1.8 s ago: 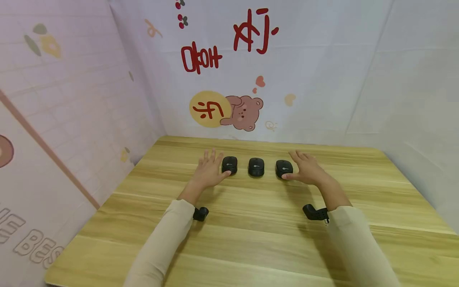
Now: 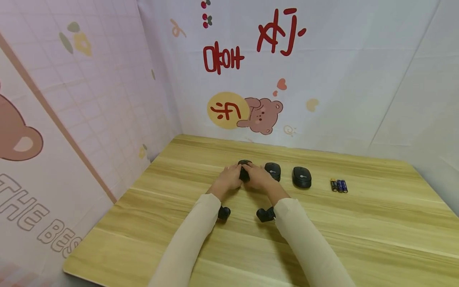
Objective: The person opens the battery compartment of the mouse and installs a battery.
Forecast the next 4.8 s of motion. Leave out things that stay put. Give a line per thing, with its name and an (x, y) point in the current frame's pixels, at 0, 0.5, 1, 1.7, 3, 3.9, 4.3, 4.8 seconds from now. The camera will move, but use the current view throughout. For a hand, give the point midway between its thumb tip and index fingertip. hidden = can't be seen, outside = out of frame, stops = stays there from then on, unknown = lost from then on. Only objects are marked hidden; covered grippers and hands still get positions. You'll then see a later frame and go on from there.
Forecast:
black wireless mouse: (245, 171) (245, 170) (249, 163) (264, 163) (280, 186) stops
left hand: (242, 172) (241, 174) (243, 167) (264, 161) (279, 175) stops
right hand: (243, 175) (245, 174) (250, 163) (270, 156) (287, 177) (286, 173) stops

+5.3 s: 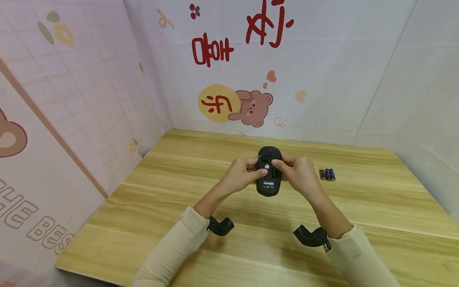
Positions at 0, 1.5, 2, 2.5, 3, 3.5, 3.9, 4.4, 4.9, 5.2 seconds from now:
black wireless mouse: (269, 175) (265, 176) (254, 179) (217, 170) (211, 170) (216, 171) (219, 172) (230, 175) (241, 175) (244, 175)
curved black battery cover: (272, 152) (269, 145) (264, 136) (244, 146) (236, 164) (236, 167) (237, 168) hidden hidden hidden
left hand: (267, 165) (264, 165) (252, 168) (213, 161) (207, 162) (212, 162) (215, 163) (226, 166) (237, 165) (242, 166)
right hand: (274, 160) (271, 155) (265, 145) (245, 152) (238, 168) (238, 172) (238, 172) (247, 170) (281, 158) (308, 156)

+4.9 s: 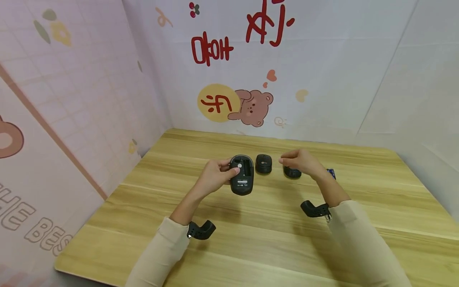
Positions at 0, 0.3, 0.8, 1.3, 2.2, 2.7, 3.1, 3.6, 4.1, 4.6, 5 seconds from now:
black wireless mouse: (242, 175) (245, 176) (248, 178) (247, 178) (249, 181) (249, 182) (250, 181) (253, 182) (254, 183) stops
black and gold battery: (322, 174) (322, 174) (322, 174) (323, 173) (312, 167) (307, 161) (298, 158) (288, 157) (277, 157) (268, 161) (266, 165)
left hand: (238, 165) (242, 166) (245, 168) (246, 169) (247, 171) (247, 172) (248, 171) (251, 172) (253, 173) stops
right hand: (282, 158) (310, 156) (325, 172) (324, 174) (314, 168) (308, 161) (300, 157) (290, 153) (281, 153) (272, 159) (270, 162)

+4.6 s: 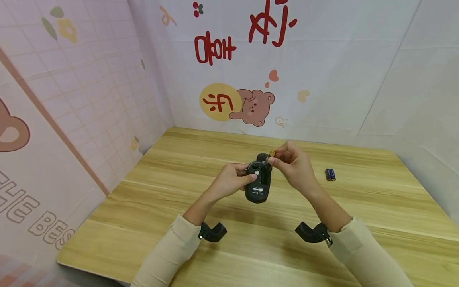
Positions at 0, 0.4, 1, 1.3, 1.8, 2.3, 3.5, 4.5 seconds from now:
black and gold battery: (270, 159) (268, 163) (266, 170) (266, 171) (265, 171) (264, 172) (264, 174) (261, 175)
right hand: (272, 158) (271, 161) (267, 166) stops

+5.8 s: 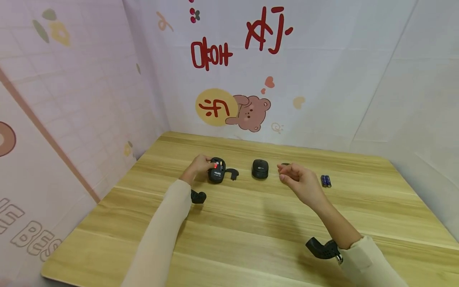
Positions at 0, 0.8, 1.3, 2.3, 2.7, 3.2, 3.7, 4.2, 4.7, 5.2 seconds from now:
black wireless mouse: (260, 168) (260, 168) (260, 168) (261, 168) (263, 167) (262, 165) (262, 171) (268, 179) (272, 183) (267, 181)
left hand: (215, 162) (212, 163) (232, 155) (259, 170) (259, 169) (257, 165) (261, 166) (266, 171) (267, 177) (262, 173)
right hand: (281, 177) (275, 176) (266, 173) (263, 171) (264, 168) (261, 164) (262, 164) (266, 164) (269, 169) (266, 165)

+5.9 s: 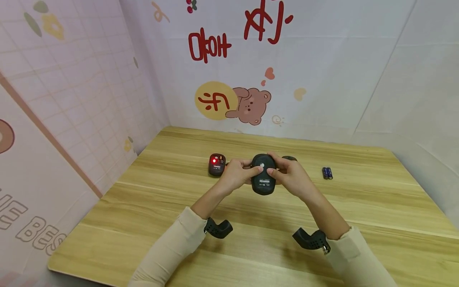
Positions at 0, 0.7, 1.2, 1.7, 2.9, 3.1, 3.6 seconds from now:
curved black battery cover: (265, 159) (267, 158) (268, 157) (267, 155) (269, 150) stops

